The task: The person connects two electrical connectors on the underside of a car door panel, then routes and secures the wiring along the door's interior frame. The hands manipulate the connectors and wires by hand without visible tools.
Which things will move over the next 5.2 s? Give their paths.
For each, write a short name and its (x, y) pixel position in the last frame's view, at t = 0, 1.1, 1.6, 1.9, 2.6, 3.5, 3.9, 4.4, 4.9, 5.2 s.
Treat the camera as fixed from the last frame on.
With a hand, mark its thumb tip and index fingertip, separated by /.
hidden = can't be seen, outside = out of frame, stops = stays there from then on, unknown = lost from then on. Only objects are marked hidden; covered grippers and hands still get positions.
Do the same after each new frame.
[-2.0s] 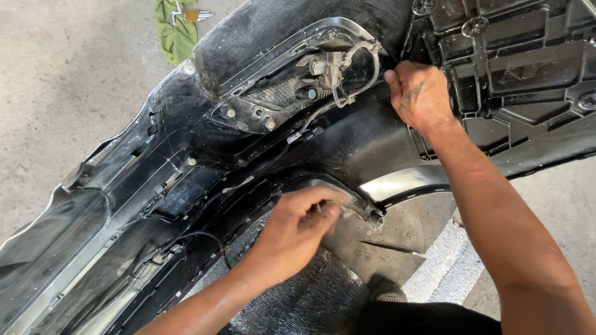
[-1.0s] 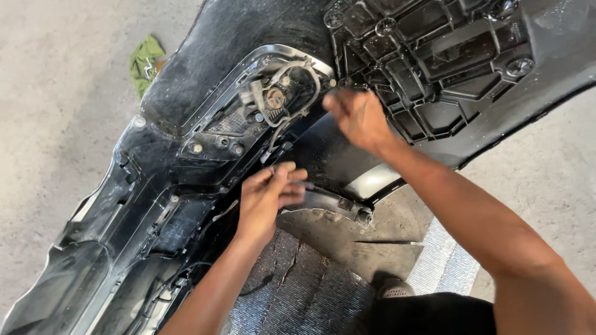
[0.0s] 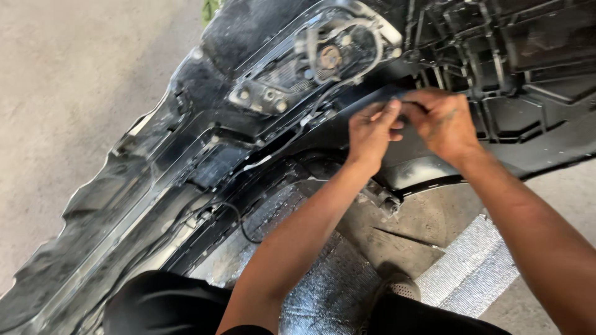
L-shaped metal hex key: (400, 100) (415, 53) (412, 55) (412, 58) (410, 52) (415, 47) (409, 49) (415, 47) (415, 47) (410, 51)
left hand: (397, 99)/(401, 103) (392, 66)/(396, 57) (390, 61)/(393, 42) (391, 60)/(395, 45) (401, 62)/(401, 53) (391, 55)/(404, 48) (403, 51)/(403, 50) (391, 59)/(405, 48) (403, 51)/(402, 48) (395, 55)/(403, 48)
right hand: (408, 106)/(405, 99) (436, 69)/(429, 56) (436, 75)/(425, 56) (439, 78)/(426, 57) (426, 63)/(428, 58) (436, 64)/(428, 37) (414, 52)/(428, 52) (430, 53)/(429, 24) (426, 52)/(437, 49) (418, 40)/(422, 49)

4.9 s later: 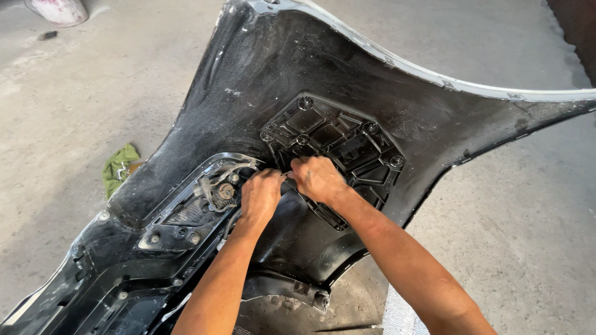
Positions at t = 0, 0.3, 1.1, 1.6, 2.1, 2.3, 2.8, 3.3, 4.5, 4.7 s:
left hand: (280, 178)/(279, 176) (276, 181)/(280, 175) (274, 179)/(278, 176) (275, 181)/(282, 177) (274, 180)/(277, 180) (278, 178)/(277, 181) (276, 182)/(282, 177) (273, 183)/(279, 179) (100, 274)/(91, 263) (68, 279)/(45, 271)
right hand: (295, 175)/(301, 172) (287, 170)/(293, 174) (296, 180)/(292, 174) (286, 161)/(291, 172) (299, 175)/(289, 163) (300, 177)/(298, 173) (285, 167)/(294, 177) (285, 162)/(291, 174) (286, 186)/(281, 184) (291, 186)/(283, 182)

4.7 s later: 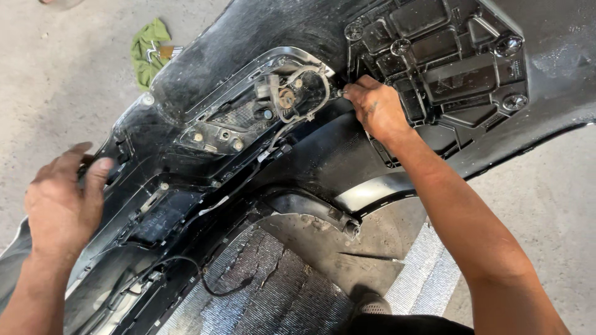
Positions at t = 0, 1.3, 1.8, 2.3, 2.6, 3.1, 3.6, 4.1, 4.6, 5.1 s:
L-shaped metal hex key: (345, 93) (354, 114) (366, 124) (351, 95) (350, 93) (352, 92) (350, 93) (352, 111) (364, 110) (352, 94)
left hand: (111, 157)/(86, 144) (101, 164)/(96, 161) unknown
right hand: (353, 101)/(345, 95) (352, 89)/(348, 103) (366, 90)/(362, 100) (353, 95)/(350, 91) (357, 95)/(351, 91) (361, 97)/(359, 95) (354, 94)/(360, 98) (352, 86)/(348, 100) (365, 89)/(356, 95) (355, 93)/(355, 89)

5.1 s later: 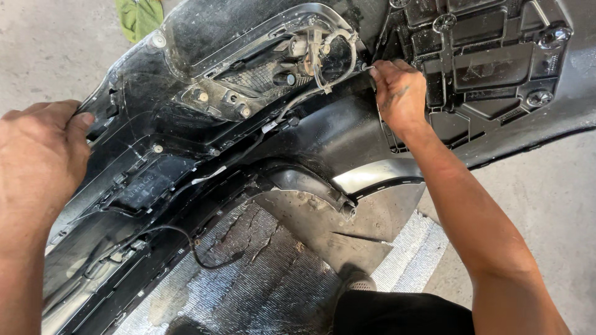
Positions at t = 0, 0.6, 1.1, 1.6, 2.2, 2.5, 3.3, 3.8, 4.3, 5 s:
L-shaped metal hex key: (372, 70) (371, 70) (370, 66) (371, 68) (375, 95) (364, 86) (371, 68) (370, 68) (370, 90) (371, 68)
right hand: (375, 69)/(375, 65) (378, 73)/(373, 66) (385, 78)/(379, 68) (384, 85)/(377, 63) (372, 67)/(374, 72) (373, 59)/(369, 57) (375, 69)/(379, 72) (374, 69)/(373, 66) (371, 58)/(370, 73) (374, 70)/(372, 66)

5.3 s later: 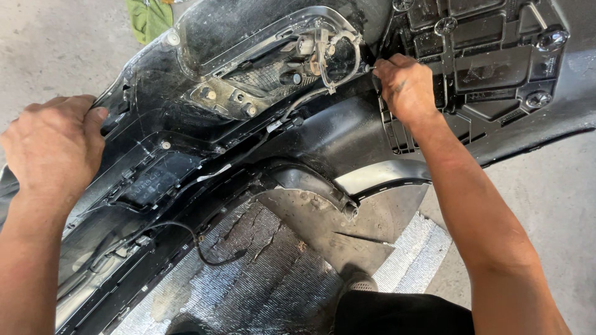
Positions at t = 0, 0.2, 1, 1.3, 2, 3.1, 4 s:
L-shaped metal hex key: (373, 69) (372, 69) (374, 69) (373, 70) (368, 91) (373, 72) (372, 69)
right hand: (383, 75)/(377, 68) (376, 68)/(377, 73) (377, 71)/(377, 68) (379, 72)/(375, 67) (375, 63)/(368, 77) (379, 81)/(375, 75) (384, 77)/(379, 71)

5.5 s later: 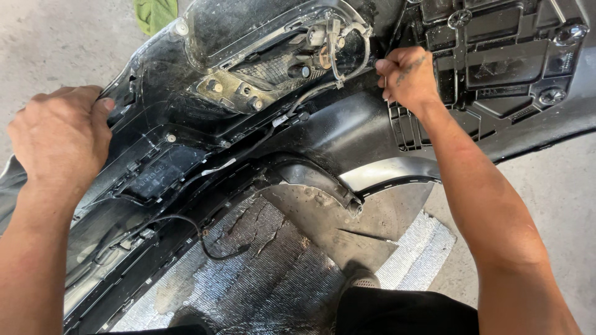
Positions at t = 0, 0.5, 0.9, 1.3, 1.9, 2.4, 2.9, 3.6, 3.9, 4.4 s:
L-shaped metal hex key: (386, 82) (394, 58) (383, 63) (381, 62) (382, 64) (382, 63) (381, 64) (374, 85) (386, 64) (383, 63)
right hand: (381, 61)/(379, 74) (396, 61)/(389, 73) (386, 64)/(386, 67) (392, 69)/(387, 64) (387, 68)/(389, 70) (389, 66)/(387, 68) (385, 66)/(385, 71) (386, 56)/(380, 69) (390, 66)/(389, 70) (387, 64)/(387, 62)

